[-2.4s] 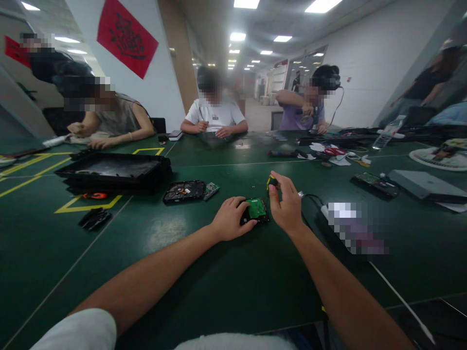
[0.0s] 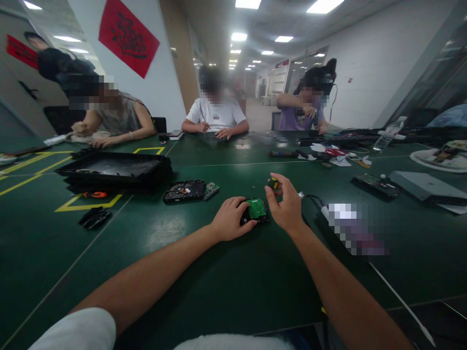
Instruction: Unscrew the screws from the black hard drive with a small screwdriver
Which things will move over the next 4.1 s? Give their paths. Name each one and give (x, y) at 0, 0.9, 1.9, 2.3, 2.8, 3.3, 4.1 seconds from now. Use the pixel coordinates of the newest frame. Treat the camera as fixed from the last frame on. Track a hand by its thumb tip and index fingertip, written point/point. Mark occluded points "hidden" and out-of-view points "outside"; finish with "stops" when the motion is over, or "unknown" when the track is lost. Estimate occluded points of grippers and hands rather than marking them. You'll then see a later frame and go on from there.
small black and yellow screwdriver: (272, 185) (271, 185) (269, 184) (271, 190) (271, 191) (274, 194) (275, 194)
right hand: (268, 188)/(271, 174) (267, 189)/(271, 173) (267, 188)/(269, 173) (278, 181)/(272, 179) (277, 182)/(272, 182) (278, 180)/(270, 193) (283, 177)/(272, 193)

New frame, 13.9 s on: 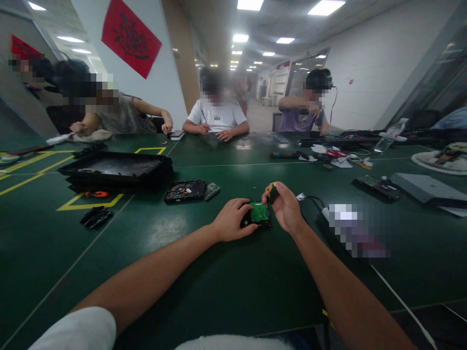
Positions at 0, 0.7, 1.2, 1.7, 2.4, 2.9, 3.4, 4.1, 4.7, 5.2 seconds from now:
right hand: (278, 182)/(271, 188) (277, 183)/(276, 189) (285, 178)/(276, 188) (292, 177)/(272, 188) (282, 179)/(271, 190) (283, 178)/(275, 189) (285, 178)/(273, 193) (281, 180)/(272, 190) (279, 182)/(276, 189) (275, 183)/(273, 191)

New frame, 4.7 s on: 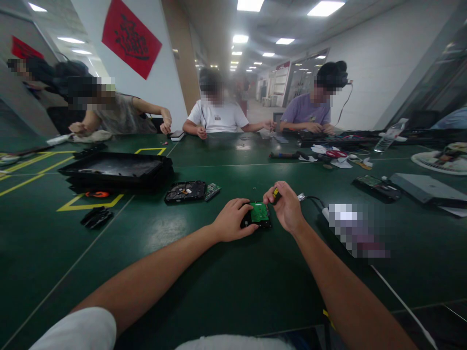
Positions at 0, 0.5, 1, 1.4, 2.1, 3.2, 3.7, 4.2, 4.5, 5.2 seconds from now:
right hand: (279, 182)/(276, 189) (276, 184)/(273, 191) (291, 176)/(277, 189) (284, 178)/(275, 192) (287, 176)/(275, 189) (283, 181)/(276, 186) (287, 179)/(277, 188) (281, 181)/(275, 186) (292, 177)/(280, 187) (275, 184)/(273, 190)

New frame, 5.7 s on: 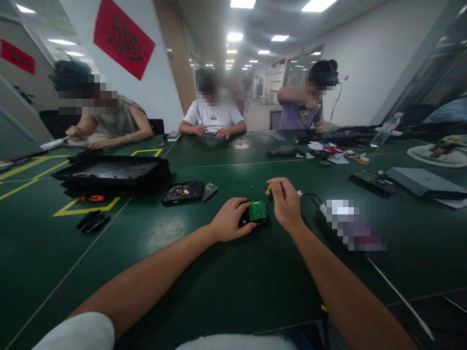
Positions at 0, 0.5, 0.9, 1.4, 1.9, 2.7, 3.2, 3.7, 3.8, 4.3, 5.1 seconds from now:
small black and yellow screwdriver: (269, 192) (272, 185) stops
left hand: (254, 226)/(253, 204) (254, 226)/(259, 215) (254, 226)/(258, 216) (254, 227)/(257, 216) (254, 226)/(259, 216) (254, 226)/(261, 216) (254, 226)/(260, 217) (254, 227)/(253, 221) (254, 227)/(252, 221) (254, 227)/(252, 221) (254, 227)/(256, 212)
right hand: (274, 182)/(268, 182) (266, 188)/(271, 177) (273, 186)/(271, 175) (273, 186)/(269, 175) (271, 185)/(268, 175) (269, 186)/(269, 175) (267, 186)/(271, 176) (270, 185)/(274, 175) stops

